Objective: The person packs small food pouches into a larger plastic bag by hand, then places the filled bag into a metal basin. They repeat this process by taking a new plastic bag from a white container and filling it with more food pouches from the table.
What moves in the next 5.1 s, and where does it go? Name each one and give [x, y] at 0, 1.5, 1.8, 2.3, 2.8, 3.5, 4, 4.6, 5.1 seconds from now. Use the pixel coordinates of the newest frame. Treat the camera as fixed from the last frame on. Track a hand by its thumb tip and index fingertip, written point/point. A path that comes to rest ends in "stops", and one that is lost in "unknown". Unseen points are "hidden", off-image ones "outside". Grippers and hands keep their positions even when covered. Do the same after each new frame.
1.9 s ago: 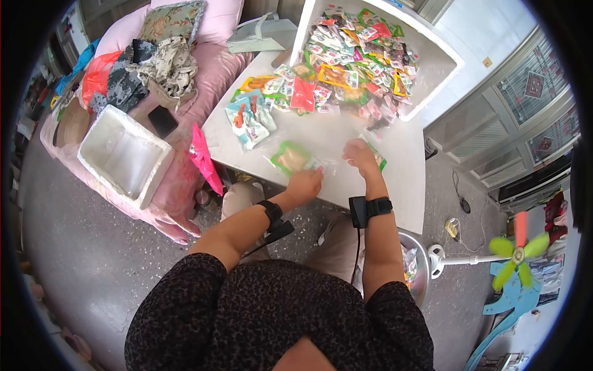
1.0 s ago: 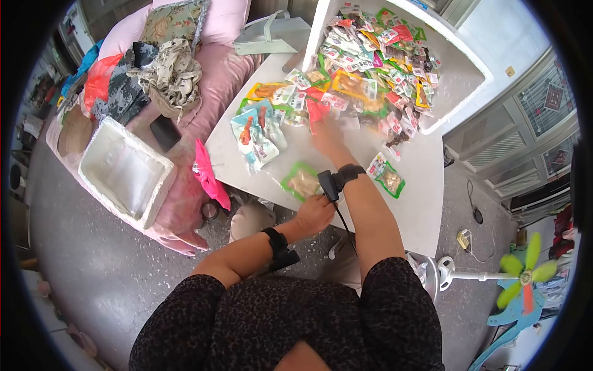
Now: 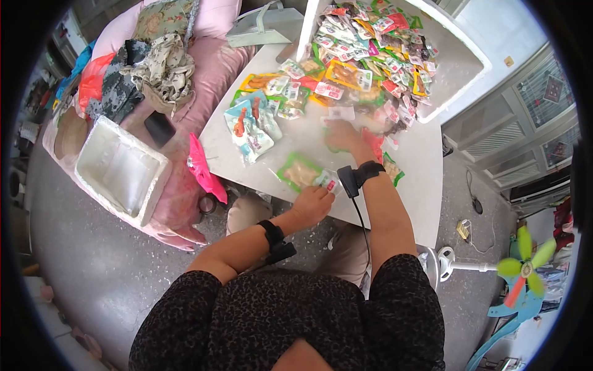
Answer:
orange-bordered food pouch: [348, 75] [346, 82] [341, 94] [330, 106] [324, 126] [316, 118] [316, 118] hidden hidden
clear pouch of dark meat: hidden hidden [334, 124] [314, 151] stops
dark meat pouch with red and white label: hidden hidden hidden [303, 104] [303, 104] [303, 104] [303, 104] [299, 119] hidden
right hand: [325, 137]/[327, 125] [340, 116]/[338, 111] [342, 139]/[336, 137] [351, 115]/[351, 105] [328, 139]/[321, 125] [312, 92]/[320, 88] [324, 108]/[326, 96] [309, 109]/[311, 106] [269, 114]/[270, 104]

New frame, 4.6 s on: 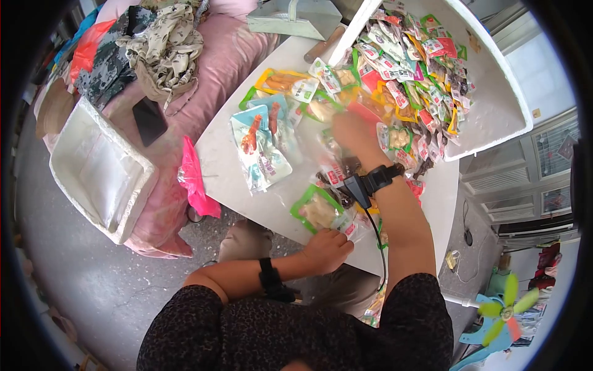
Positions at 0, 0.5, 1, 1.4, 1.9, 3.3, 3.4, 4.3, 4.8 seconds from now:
large green-bordered food pouch: hidden hidden hidden hidden hidden hidden hidden [313, 147] [328, 138]
light blue food pouch: [257, 148] [257, 148] [257, 148] [253, 149] [251, 150] [249, 167] stops
light blue food pouch: [282, 128] [273, 126] [275, 131] [275, 128] [274, 130] [282, 163] stops
small green-bordered food pouch: [259, 98] [259, 98] [259, 98] [262, 92] [260, 94] [275, 116] [275, 119] [283, 119] hidden
dark meat pouch with red and white label: [332, 148] hidden hidden hidden hidden hidden hidden [341, 171] [341, 171]
right hand: [337, 129]/[339, 125] [290, 129]/[293, 115] [304, 98]/[309, 93] [280, 114]/[295, 107] [272, 97]/[284, 87] [284, 121]/[291, 114] [286, 121]/[293, 118] [314, 138]/[320, 131] [343, 122]/[344, 120]

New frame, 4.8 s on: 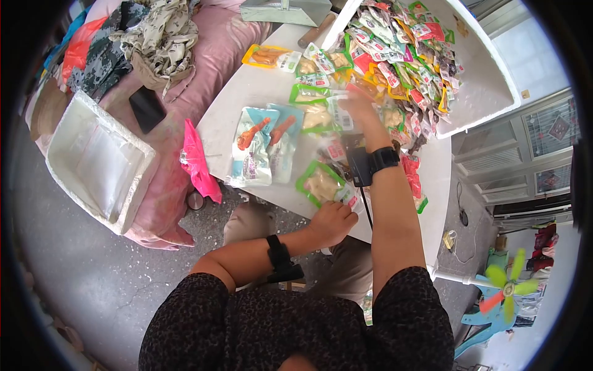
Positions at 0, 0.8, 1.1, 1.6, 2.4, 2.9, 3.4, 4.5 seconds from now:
clear zip bag with green pouches: [326, 186] [329, 196] [332, 205] [341, 230] [340, 218] [340, 213] [335, 216] [337, 232]
large green-bordered food pouch: [325, 116] [413, 191] [395, 233] [376, 250] [344, 207] [347, 210] [343, 212] hidden
large green-bordered food pouch: hidden [383, 144] [383, 144] [383, 144] [383, 144] [377, 137] [406, 153] [357, 236]
left hand: [348, 224]/[349, 220] [353, 227]/[352, 223] [352, 231]/[355, 220] [364, 254]/[363, 246] [369, 248]/[369, 243] [359, 242]/[366, 233] [353, 247]/[352, 246] [360, 260]/[359, 258]
right hand: [339, 100]/[339, 99] [429, 204]/[426, 200] [416, 243]/[413, 238] [396, 252]/[392, 248] [363, 222]/[363, 220] [399, 155]/[399, 158] [417, 166]/[415, 166] [372, 246]/[367, 238]

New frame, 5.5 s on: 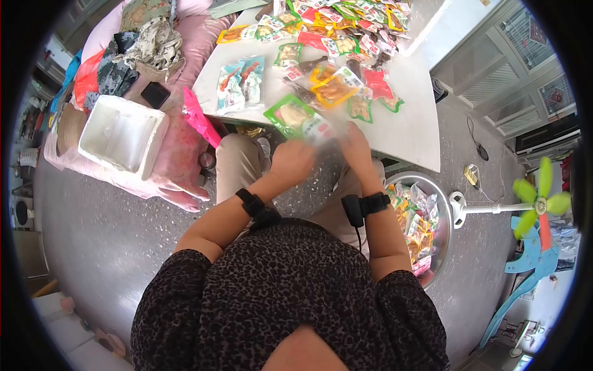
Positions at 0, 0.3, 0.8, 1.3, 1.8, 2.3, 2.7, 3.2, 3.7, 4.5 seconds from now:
clear zip bag with green pouches: [298, 121] [298, 120] [319, 102] [334, 105] [328, 128] [372, 194] [457, 255] [454, 264] [373, 245] [373, 245]
large green-bordered food pouch: [300, 120] [298, 118] [321, 113] [333, 114] [346, 139] [396, 208] [418, 252] [409, 264] [412, 258] hidden
left hand: [311, 159]/[312, 150] [304, 153]/[304, 151] [301, 75]/[299, 75] [319, 82]/[320, 83] [334, 107]/[336, 110] [351, 152]/[353, 151] [293, 168]/[291, 169] [284, 177]/[281, 177] [283, 177]/[281, 176] [195, 136]/[194, 131]
right hand: [344, 138]/[349, 126] [343, 127]/[343, 124] [371, 80]/[371, 83] [372, 98]/[374, 93] [376, 143]/[378, 135] [410, 204]/[410, 201] [439, 259]/[440, 259] [434, 273]/[434, 271] [388, 241]/[387, 240] [335, 177]/[338, 169]

